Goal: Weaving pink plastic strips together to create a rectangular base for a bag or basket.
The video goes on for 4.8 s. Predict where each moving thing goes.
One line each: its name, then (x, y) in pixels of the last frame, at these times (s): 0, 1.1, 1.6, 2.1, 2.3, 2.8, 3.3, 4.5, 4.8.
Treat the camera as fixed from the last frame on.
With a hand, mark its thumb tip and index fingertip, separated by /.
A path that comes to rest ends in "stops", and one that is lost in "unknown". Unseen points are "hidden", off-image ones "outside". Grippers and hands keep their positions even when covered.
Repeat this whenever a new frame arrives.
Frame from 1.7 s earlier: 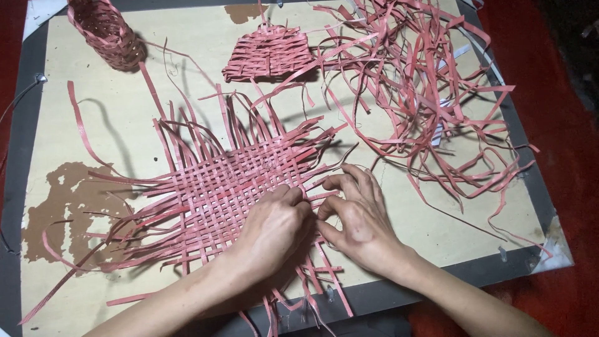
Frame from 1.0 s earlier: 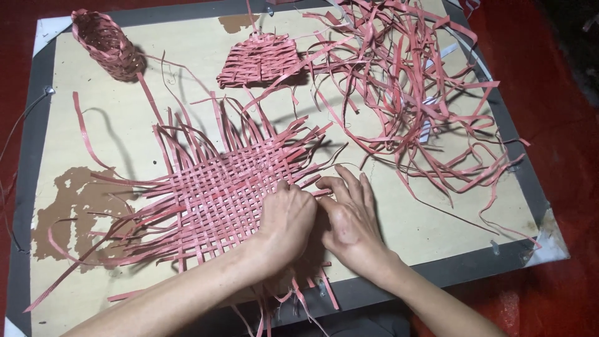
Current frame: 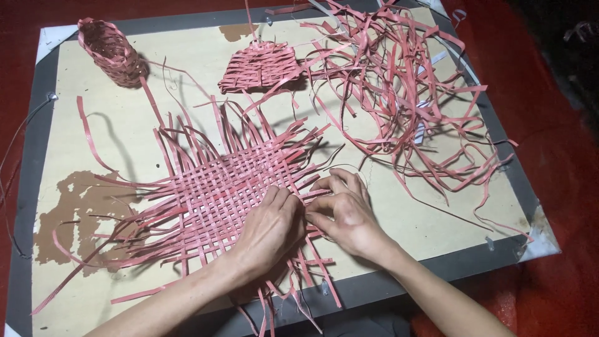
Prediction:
left hand: (296, 227)/(293, 214) (292, 224)/(304, 213) (296, 225)/(303, 215) (301, 214)/(307, 210) (302, 215)/(310, 205) (207, 254)/(208, 235) (218, 244)/(215, 230) (235, 238)/(227, 233) (233, 235)/(228, 232)
right hand: (309, 218)/(310, 218) (310, 217)/(314, 217) (311, 216)/(313, 217) (315, 210)/(318, 211) (313, 207)/(318, 205) (277, 232)/(276, 215) (278, 222)/(277, 215) (288, 206)/(273, 211) (271, 222)/(274, 212)

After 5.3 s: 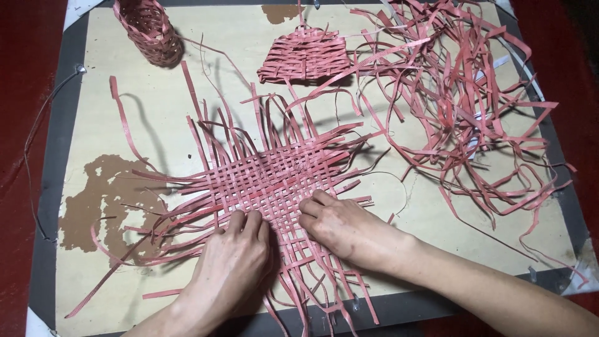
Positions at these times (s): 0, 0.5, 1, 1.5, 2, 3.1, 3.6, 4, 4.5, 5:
left hand: (268, 252)/(260, 241) (258, 238)/(259, 233) (273, 253)/(273, 241) (286, 251)/(297, 236) (288, 240)/(286, 237) (229, 255)/(231, 237) (223, 256)/(228, 241) (227, 252)/(230, 244) (233, 252)/(230, 238) (238, 256)/(228, 248)
right hand: (315, 228)/(312, 230) (321, 231)/(312, 227) (320, 235)/(314, 232) (320, 231)/(311, 231) (317, 223)/(310, 219) (336, 220)/(340, 219) (336, 220)/(343, 220) (337, 219)/(336, 217) (297, 231)/(291, 218) (287, 231)/(283, 229)

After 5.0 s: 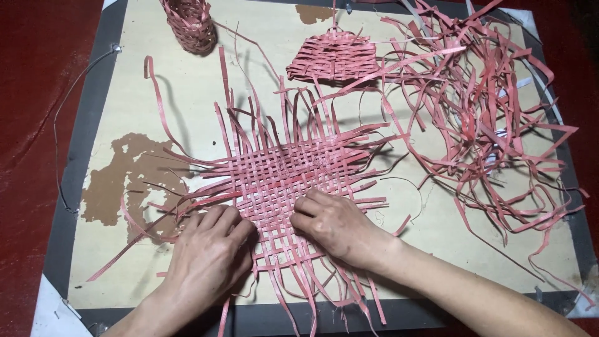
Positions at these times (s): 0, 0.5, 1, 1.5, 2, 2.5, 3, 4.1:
pink woven mat with loose strip ends: (290, 198) (289, 197) (295, 201) (303, 205) (290, 202) (292, 197) stops
left hand: (252, 243)/(244, 234) (250, 247)/(242, 235) (260, 241)/(264, 220) (190, 218)/(200, 176) (293, 233)/(288, 178) (287, 228)/(284, 170) (290, 227)/(282, 167) (269, 202)/(259, 156)
right hand: (302, 224)/(299, 222) (302, 225)/(295, 221) (353, 219)/(351, 211) (386, 189)/(380, 165) (317, 212)/(330, 159) (317, 205)/(328, 157) (316, 209)/(326, 164) (309, 201)/(327, 161)

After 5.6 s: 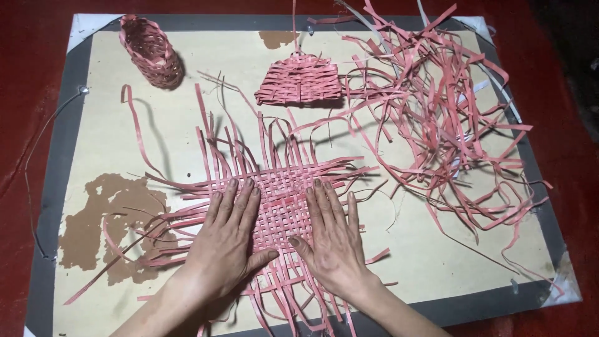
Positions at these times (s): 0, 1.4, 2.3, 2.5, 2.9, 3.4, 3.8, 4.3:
pink woven mat with loose strip ends: (270, 224) (270, 226) (271, 223) (269, 221) (271, 220) (265, 237) (269, 225) (270, 221)
left hand: (280, 252)/(259, 192) (251, 270)/(244, 259) (254, 273)/(252, 254) (252, 263)/(249, 255) (257, 252)/(249, 256) (199, 301)/(199, 289) (206, 294)/(201, 292) (222, 293)/(213, 288)
right hand: (289, 238)/(310, 188) (316, 265)/(321, 253) (312, 257)/(320, 246) (312, 256)/(319, 246) (310, 248)/(318, 244) (334, 273)/(332, 261) (326, 278)/(332, 261) (325, 274)/(326, 255)

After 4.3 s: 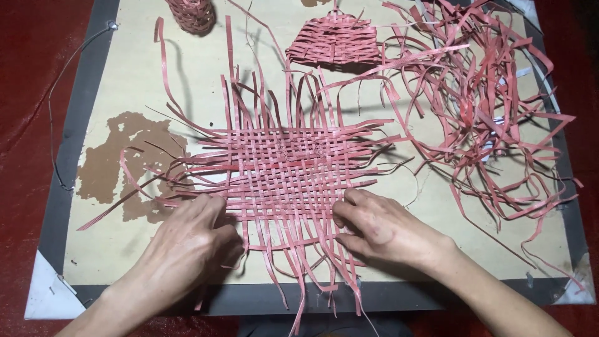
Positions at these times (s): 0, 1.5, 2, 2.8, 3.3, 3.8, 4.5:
left hand: (234, 245)/(225, 239) (258, 245)/(259, 220) (252, 224)/(258, 219) (273, 221)/(257, 218) (294, 227)/(264, 210) (298, 231)/(269, 206) (314, 233)/(272, 206)
right hand: (338, 239)/(342, 222) (312, 238)/(320, 219) (311, 229)/(317, 215) (350, 240)/(340, 197) (345, 234)/(340, 197) (338, 229)/(345, 210) (333, 229)/(341, 210)

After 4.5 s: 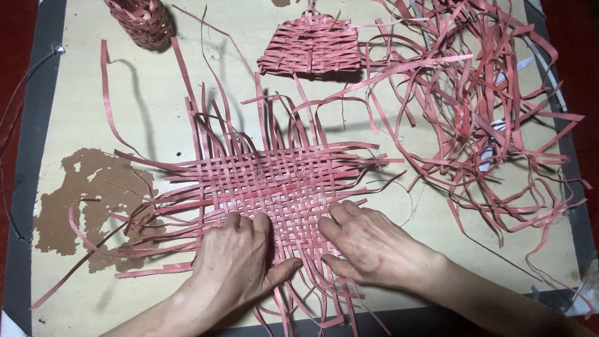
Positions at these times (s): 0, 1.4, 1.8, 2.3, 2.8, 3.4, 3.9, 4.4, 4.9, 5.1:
pink woven mat with loose strip ends: (270, 206) (269, 207) (267, 207) (267, 206) (268, 208) (268, 209) (267, 208) (254, 220) (254, 212) (256, 209)
left hand: (303, 263)/(256, 236) (299, 253)/(255, 239) (299, 254)/(254, 233) (298, 254)/(255, 235) (295, 250)/(251, 240) (206, 261)/(201, 253) (204, 259)/(197, 250) (145, 335)/(168, 298) (166, 300)/(185, 274) (164, 297)/(184, 268)
right hand: (323, 258)/(330, 236) (322, 257)/(315, 257) (323, 254)/(319, 241) (325, 250)/(323, 246) (330, 255)/(321, 255) (344, 256)/(347, 236) (337, 255)/(341, 239) (319, 232)/(299, 206) (277, 248)/(257, 207) (276, 245)/(257, 204)

